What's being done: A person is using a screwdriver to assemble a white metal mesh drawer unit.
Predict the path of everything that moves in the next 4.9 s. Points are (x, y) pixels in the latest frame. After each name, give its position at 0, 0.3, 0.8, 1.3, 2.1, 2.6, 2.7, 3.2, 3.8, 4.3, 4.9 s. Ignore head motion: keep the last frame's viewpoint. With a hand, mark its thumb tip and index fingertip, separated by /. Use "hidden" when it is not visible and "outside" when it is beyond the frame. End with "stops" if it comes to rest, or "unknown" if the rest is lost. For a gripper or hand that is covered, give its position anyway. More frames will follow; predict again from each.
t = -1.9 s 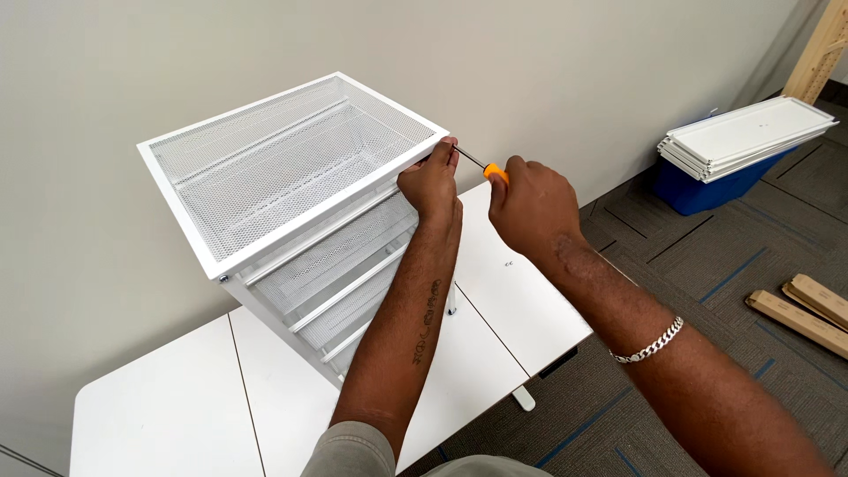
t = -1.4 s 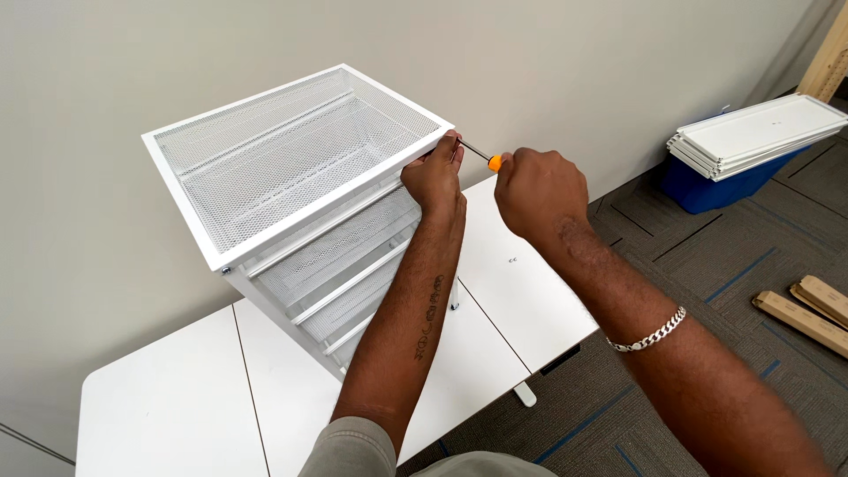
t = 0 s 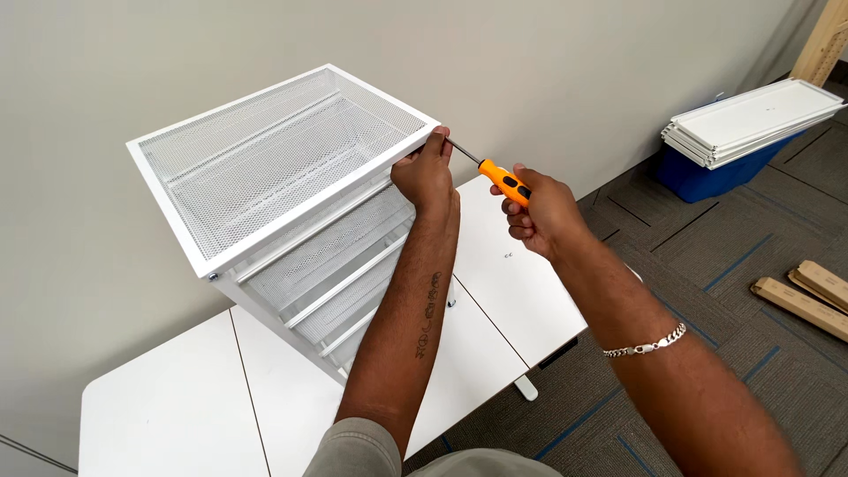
orange-handled screwdriver: (489, 170) (480, 167) (478, 166) (479, 162) (477, 157) (497, 175) (501, 179) (489, 175) (483, 165) stops
left hand: (444, 128)/(430, 131) (439, 128)/(426, 131) (439, 128)/(427, 132) (439, 126)/(428, 131) (439, 128)/(427, 132) (442, 129)/(427, 133) (442, 130)/(425, 134) (435, 131)/(425, 133) (423, 133)/(419, 134) stops
right hand: (520, 163)/(500, 187) (489, 192)/(497, 177) (494, 167)/(498, 185) (487, 180)/(484, 166) (480, 175)/(489, 157) (499, 182)/(504, 178) (509, 183)/(506, 189) (498, 185)/(495, 177) (493, 173)/(490, 166) stops

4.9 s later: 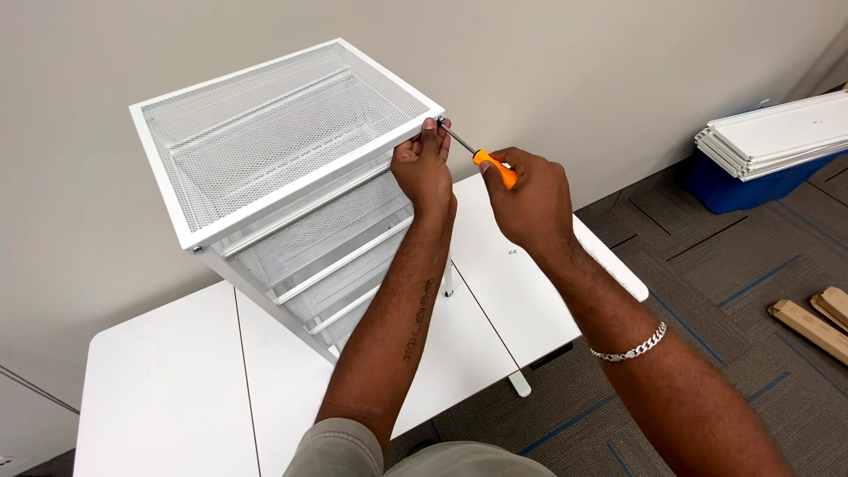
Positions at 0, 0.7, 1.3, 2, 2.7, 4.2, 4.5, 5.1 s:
orange-handled screwdriver: (482, 156) (486, 155) (487, 156) (483, 154) (485, 151) (483, 153) (485, 154) (514, 174)
left hand: (430, 118)/(428, 118) (430, 117)/(428, 119) (437, 116)/(429, 118) (440, 112)/(431, 118) (439, 113)/(430, 119) (443, 113)/(432, 116) (441, 120)/(429, 116) (452, 123)/(419, 124)
right hand: (491, 165)/(490, 159) (511, 151)/(502, 175) (478, 146)/(504, 165) (491, 153)/(507, 177) (493, 167)/(502, 149) (490, 153)/(503, 167) (490, 167)/(500, 156) (517, 184)/(523, 171)

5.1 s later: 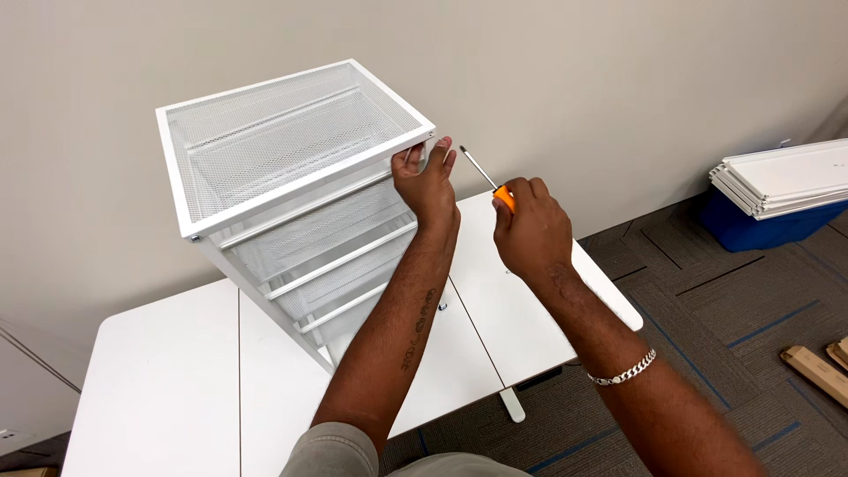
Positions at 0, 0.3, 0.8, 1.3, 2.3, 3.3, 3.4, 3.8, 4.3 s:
orange-handled screwdriver: (500, 192) (527, 226) (525, 279) (548, 331) (551, 295) (349, 319) (331, 308) (274, 286) (230, 295)
left hand: (445, 141)/(415, 140) (464, 194)/(441, 181) (487, 225)/(476, 216) (487, 285)/(488, 274) (482, 283)/(475, 270) (153, 264)/(178, 240) (162, 253)/(188, 233) (169, 238)/(199, 234) (181, 234)/(192, 236)
right hand: (501, 202)/(509, 190) (509, 232)/(509, 229) (514, 281)/(511, 286) (539, 326)/(534, 335) (556, 291)/(542, 300) (359, 332)/(354, 322) (341, 322)/(339, 308) (287, 304)/(280, 275) (240, 313)/(237, 286)

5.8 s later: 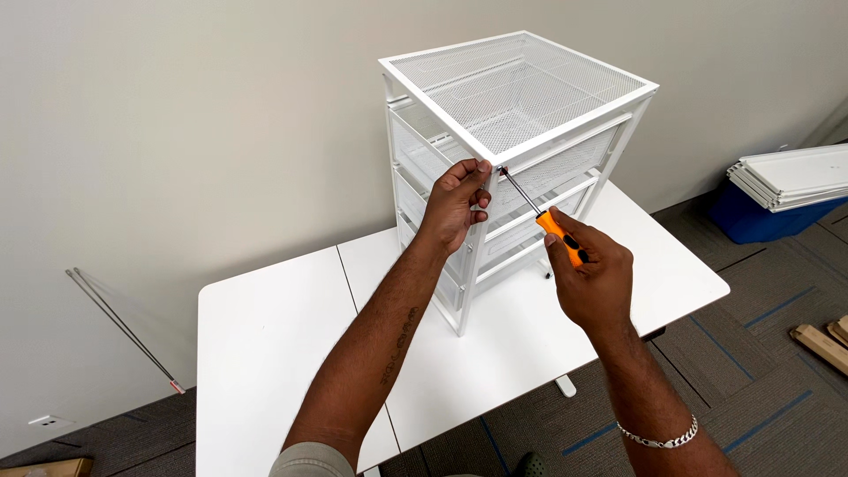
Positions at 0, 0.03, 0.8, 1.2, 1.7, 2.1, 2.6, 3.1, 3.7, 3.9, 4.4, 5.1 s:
orange-handled screwdriver: (546, 220) (545, 219) (549, 211) (548, 211) (544, 210) (556, 201) (541, 214) (549, 207) (538, 210) (534, 212) (543, 212) (543, 208)
left hand: (489, 162)/(490, 169) (489, 162)/(489, 169) (491, 163)/(489, 171) (491, 163)/(490, 173) (492, 160)/(491, 172) (498, 150)/(491, 172) (495, 154)/(488, 175) (492, 153)/(487, 173) (491, 152)/(485, 173) (508, 157)/(489, 169) (507, 159)/(486, 166) (489, 150)/(486, 163)
right hand: (553, 239)/(554, 210) (553, 239)/(554, 210) (564, 210)/(544, 224) (559, 218)/(549, 227) (573, 235)/(557, 206) (579, 196)/(563, 196) (540, 204)/(532, 221) (565, 199)/(555, 233) (550, 236)/(558, 210) (544, 231)/(549, 214) (584, 221)/(552, 244) (560, 236)/(558, 211)

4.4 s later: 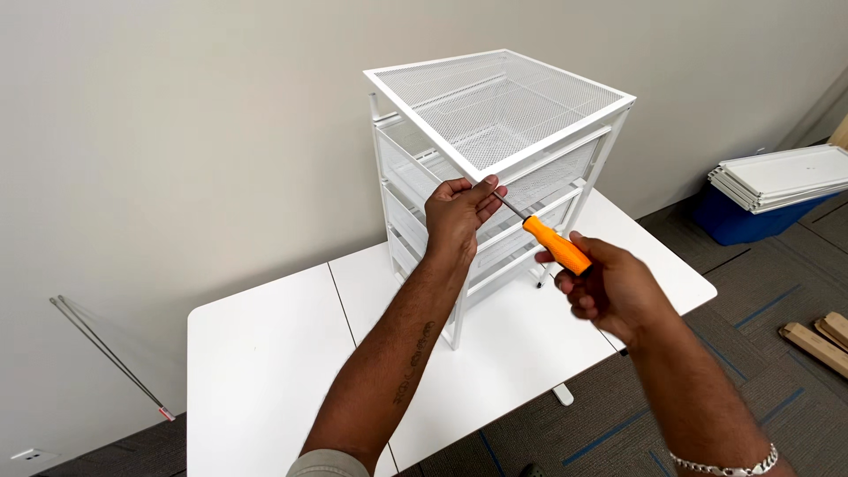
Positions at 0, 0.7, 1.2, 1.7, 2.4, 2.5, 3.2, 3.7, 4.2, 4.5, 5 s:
left hand: (495, 174)/(475, 181) (477, 165)/(474, 178) (478, 168)/(476, 180) (478, 168)/(476, 180) (483, 172)/(477, 180) (483, 173)/(476, 179) (482, 172)/(475, 180) (484, 174)/(477, 180) stops
right hand: (574, 233)/(543, 257) (551, 249)/(548, 224) (549, 255)/(559, 234) (550, 241)/(563, 225) (542, 249)/(526, 237) (536, 245)/(537, 221) (541, 240)/(570, 228) (535, 237)/(563, 243) (541, 248)/(561, 231) (553, 227)/(557, 277) (542, 225)/(557, 241)

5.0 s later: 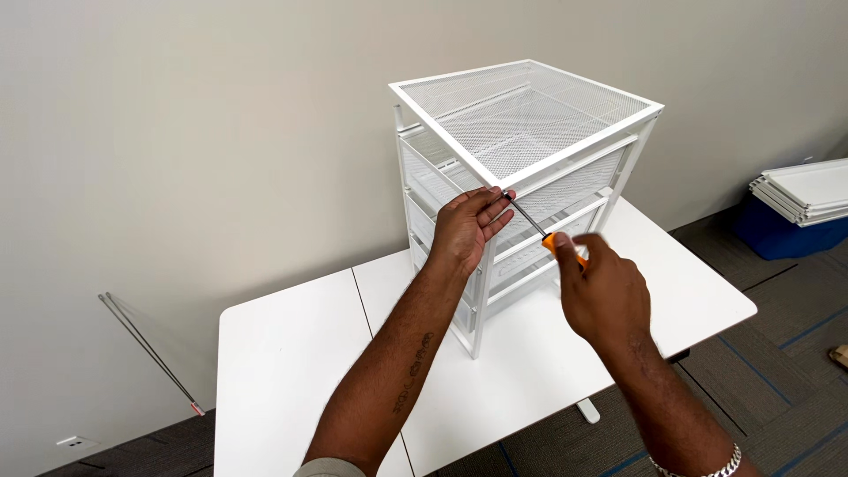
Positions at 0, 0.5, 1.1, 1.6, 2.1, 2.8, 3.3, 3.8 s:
orange-handled screwdriver: (550, 241) (553, 239) (562, 250) (653, 245) (717, 250) (693, 251) (630, 255) (620, 255)
small metal screw: (506, 196) (507, 195) hidden hidden hidden hidden hidden (613, 265)
left hand: (500, 190)/(491, 191) (500, 194)/(493, 191) (506, 202)/(471, 186) (602, 259)/(612, 246) (689, 274)/(729, 249) (645, 258)/(639, 238) (620, 256)/(610, 244) (626, 247)/(616, 237)
right hand: (559, 236)/(575, 252) (551, 257)/(579, 245) (565, 259)/(573, 264) (602, 254)/(624, 261) (679, 270)/(696, 271) (666, 262)/(678, 259) (628, 263)/(629, 259) (619, 264)/(620, 258)

